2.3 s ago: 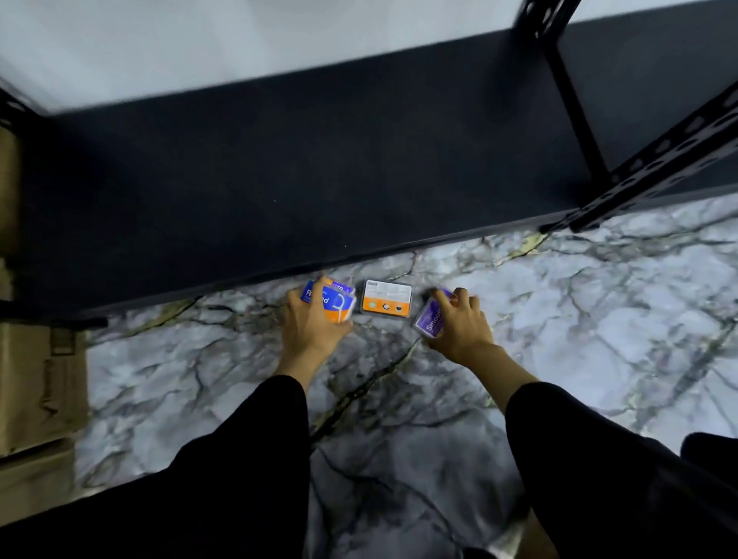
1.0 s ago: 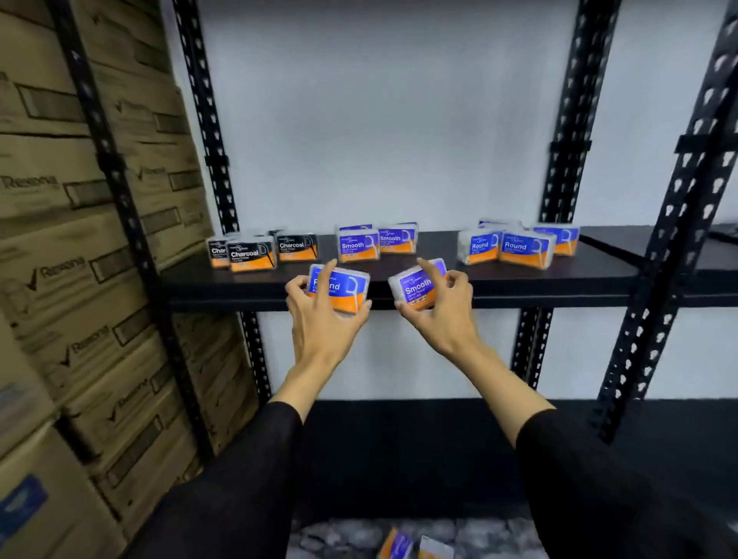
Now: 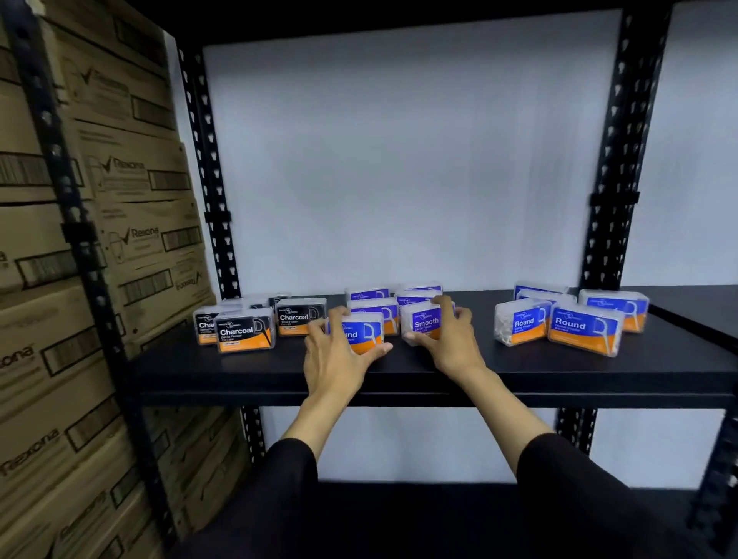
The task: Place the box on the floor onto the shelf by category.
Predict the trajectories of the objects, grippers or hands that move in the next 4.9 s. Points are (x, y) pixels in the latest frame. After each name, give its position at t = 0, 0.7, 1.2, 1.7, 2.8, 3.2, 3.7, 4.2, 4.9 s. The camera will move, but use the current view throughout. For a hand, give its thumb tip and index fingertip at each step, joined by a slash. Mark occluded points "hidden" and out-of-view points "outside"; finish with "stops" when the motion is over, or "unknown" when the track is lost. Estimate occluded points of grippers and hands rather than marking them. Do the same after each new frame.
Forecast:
blue Round flosser box: (360, 332) (355, 335) (472, 292) (553, 334) (564, 333) stops
left hand: (389, 342)/(344, 311) (318, 348)/(318, 341) (434, 343)/(427, 340) (453, 347)/(446, 344) (475, 390)/(474, 381) outside outside outside outside
right hand: (410, 333)/(433, 301) (352, 335)/(357, 310) (475, 293)/(480, 268) (568, 345)/(562, 314) (559, 402)/(549, 380) outside outside outside outside

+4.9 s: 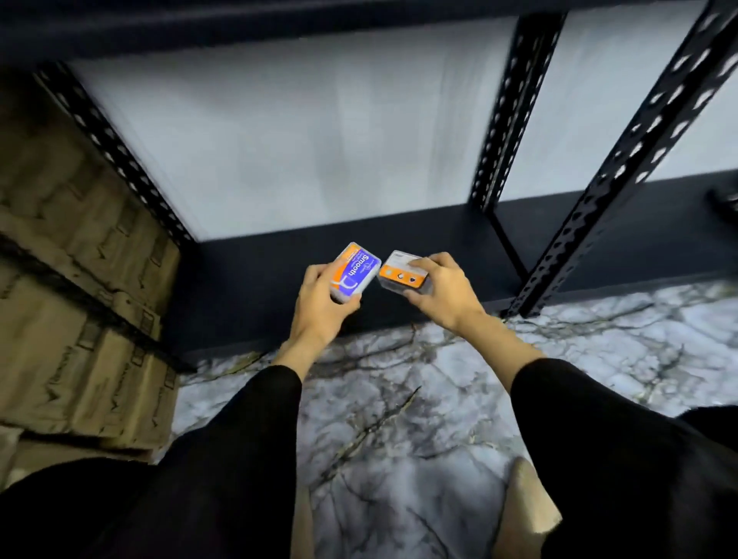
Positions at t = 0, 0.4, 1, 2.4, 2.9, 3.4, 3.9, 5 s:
purple Smooth flosser box: (354, 271) (237, 9) outside outside hidden hidden hidden outside
black Charcoal flosser box: (405, 273) (404, 78) outside outside outside outside outside outside
left hand: (356, 298)/(344, 262) (305, 136)/(265, 58) outside outside outside outside outside outside
right hand: (409, 294)/(413, 263) (404, 121)/(415, 64) outside outside outside outside outside outside

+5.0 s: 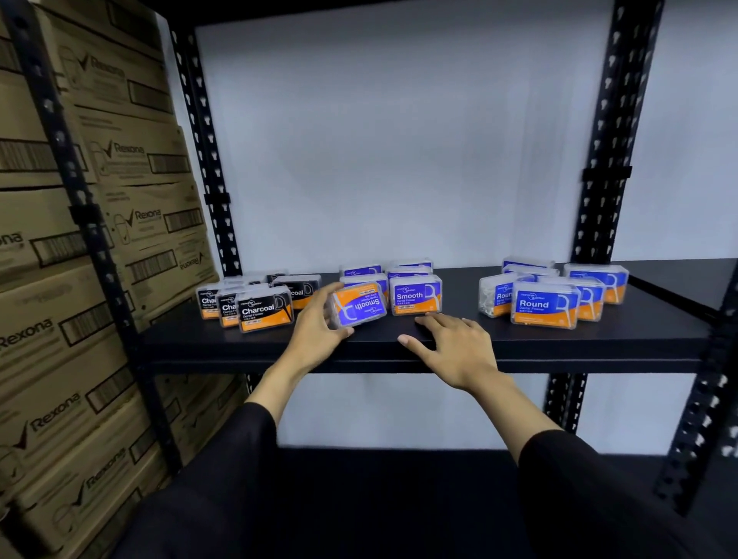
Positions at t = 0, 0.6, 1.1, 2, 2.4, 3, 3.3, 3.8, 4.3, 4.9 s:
purple Smooth flosser box: (357, 305) (357, 301) (341, 301) (355, 307) (354, 308) (345, 310) stops
blue Round flosser box: (600, 281) (600, 281) (600, 281) (600, 281) (600, 281) (600, 281) (600, 281) (589, 279) (566, 268) (572, 266)
blue Round flosser box: (527, 264) (527, 264) (527, 264) (527, 264) (527, 264) (527, 264) (527, 264) (527, 264) (512, 268) (522, 263)
left hand: (352, 334)/(346, 285) (349, 326)/(349, 282) (351, 275)/(354, 270) (367, 321)/(346, 278) (350, 318)/(343, 279) (491, 282)/(493, 273) (525, 258)/(528, 256) (525, 258)/(542, 253) (520, 267)/(527, 262) (522, 261)/(527, 262)
right hand: (402, 335)/(418, 320) (404, 334)/(417, 320) (404, 335)/(417, 320) (406, 335)/(417, 317) (418, 346)/(420, 321) (546, 294)/(537, 290) (604, 262)/(596, 257) (584, 268)/(577, 256) (559, 270)/(549, 256) (582, 269)/(570, 266)

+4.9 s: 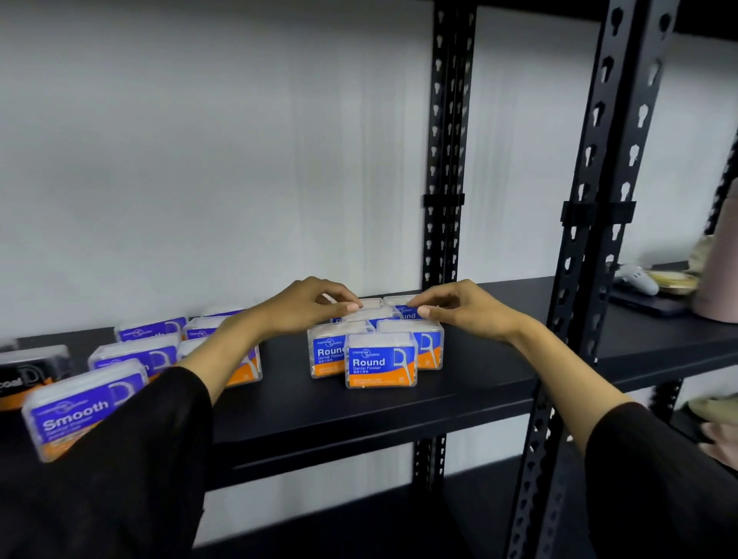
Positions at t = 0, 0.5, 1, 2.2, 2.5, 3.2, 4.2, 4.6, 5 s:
blue Round flosser box: (381, 360) (381, 360) (381, 360) (408, 354) (433, 345) (426, 340) (427, 340) (438, 356) (440, 359)
blue Round flosser box: (333, 348) (336, 349) (348, 341) (347, 350) (356, 350) (363, 346) (364, 347) (370, 366) (371, 369)
blue Round flosser box: (422, 343) (451, 326) (431, 326) (416, 319) (416, 319) (420, 313) (420, 314) (429, 329) (430, 329)
blue Round flosser box: (407, 310) (411, 306) (411, 306) (411, 306) (411, 306) (412, 302) (413, 304) (420, 317) (421, 318)
blue Round flosser box: (361, 304) (361, 304) (361, 304) (361, 304) (361, 304) (356, 305) (359, 308) (361, 320) (363, 322)
blue Round flosser box: (368, 317) (367, 323) (367, 323) (367, 323) (367, 323) (360, 316) (362, 320) (365, 337) (366, 338)
left hand: (356, 305)/(362, 305) (362, 336)/(363, 325) (371, 337)/(365, 307) (340, 350)/(344, 326) (343, 349)/(347, 324) (372, 354)/(326, 288) (372, 344)/(353, 305) (378, 363)/(354, 315) (381, 367)/(355, 316)
right hand: (420, 310)/(410, 305) (463, 315)/(456, 303) (443, 323)/(434, 304) (427, 353)/(424, 327) (448, 346)/(444, 320) (421, 347)/(443, 293) (416, 345)/(416, 301) (426, 360)/(422, 311) (429, 364)/(426, 309)

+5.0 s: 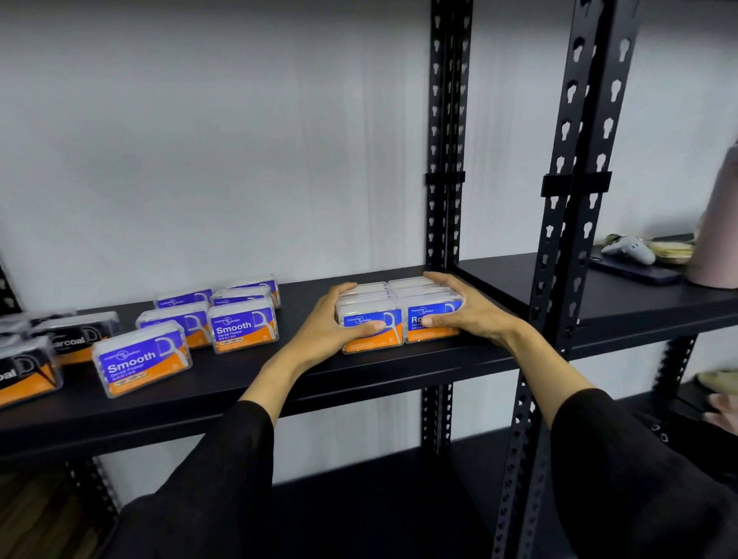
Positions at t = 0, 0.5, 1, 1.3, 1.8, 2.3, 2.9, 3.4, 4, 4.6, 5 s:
purple Smooth flosser box: (243, 325) (243, 325) (243, 325) (243, 325) (243, 325) (244, 325) (250, 325) (243, 339) stops
purple Smooth flosser box: (142, 358) (142, 358) (142, 358) (142, 358) (142, 358) (145, 356) (160, 350) (161, 352) stops
left hand: (379, 325)/(358, 284) (375, 310)/(350, 264) (381, 290)/(369, 281) (384, 288)/(370, 279) (289, 265)/(293, 259) (127, 355)/(126, 324) (146, 351)/(150, 321) (150, 364)/(144, 322) (147, 367)/(141, 329) (149, 287)/(155, 272) (180, 319)/(198, 299)
right hand: (423, 324)/(422, 278) (428, 287)/(427, 273) (411, 282)/(408, 275) (413, 283)/(408, 274) (359, 269)/(353, 255) (227, 327)/(221, 298) (226, 326)/(221, 304) (211, 341)/(210, 319) (214, 344)/(216, 320) (215, 279)/(223, 271) (230, 297)/(232, 286)

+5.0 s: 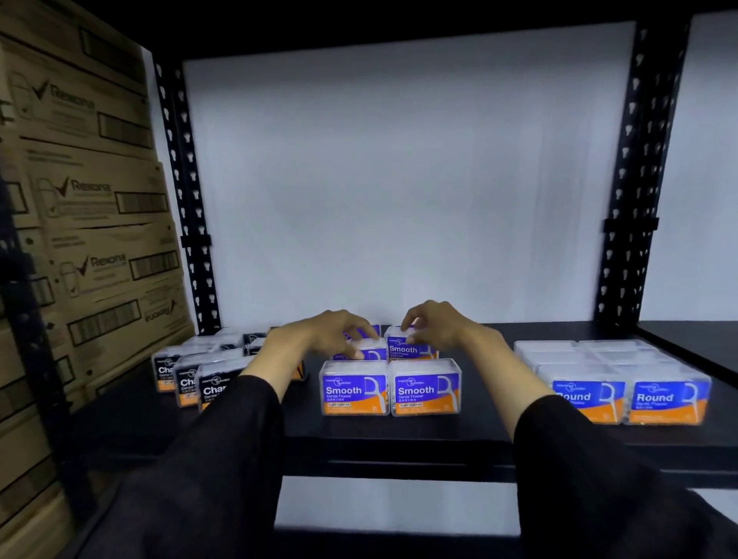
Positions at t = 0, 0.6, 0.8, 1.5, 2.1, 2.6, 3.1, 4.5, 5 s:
purple Smooth flosser box: (411, 345) (421, 348) (419, 353) (422, 362) stops
purple Smooth flosser box: (369, 331) (369, 331) (369, 331) (369, 331) (357, 337) (357, 338) (357, 348) stops
purple Smooth flosser box: (414, 326) (414, 326) (414, 326) (414, 326) (415, 337) (418, 336) (415, 339) (420, 346) (422, 346)
left hand: (364, 353)/(376, 335) (360, 352)/(373, 346) (360, 353)/(371, 349) (368, 389)/(377, 353) (371, 316)/(375, 304) (363, 328)/(370, 316) (362, 345)/(375, 340) (376, 401)/(334, 330) (375, 398)/(334, 334)
right hand: (406, 337)/(403, 325) (419, 336)/(412, 328) (417, 345)/(408, 344) (415, 388)/(402, 353) (401, 321)/(396, 301) (407, 329)/(402, 317) (408, 333)/(399, 325) (411, 395)/(447, 333) (411, 391)/(448, 340)

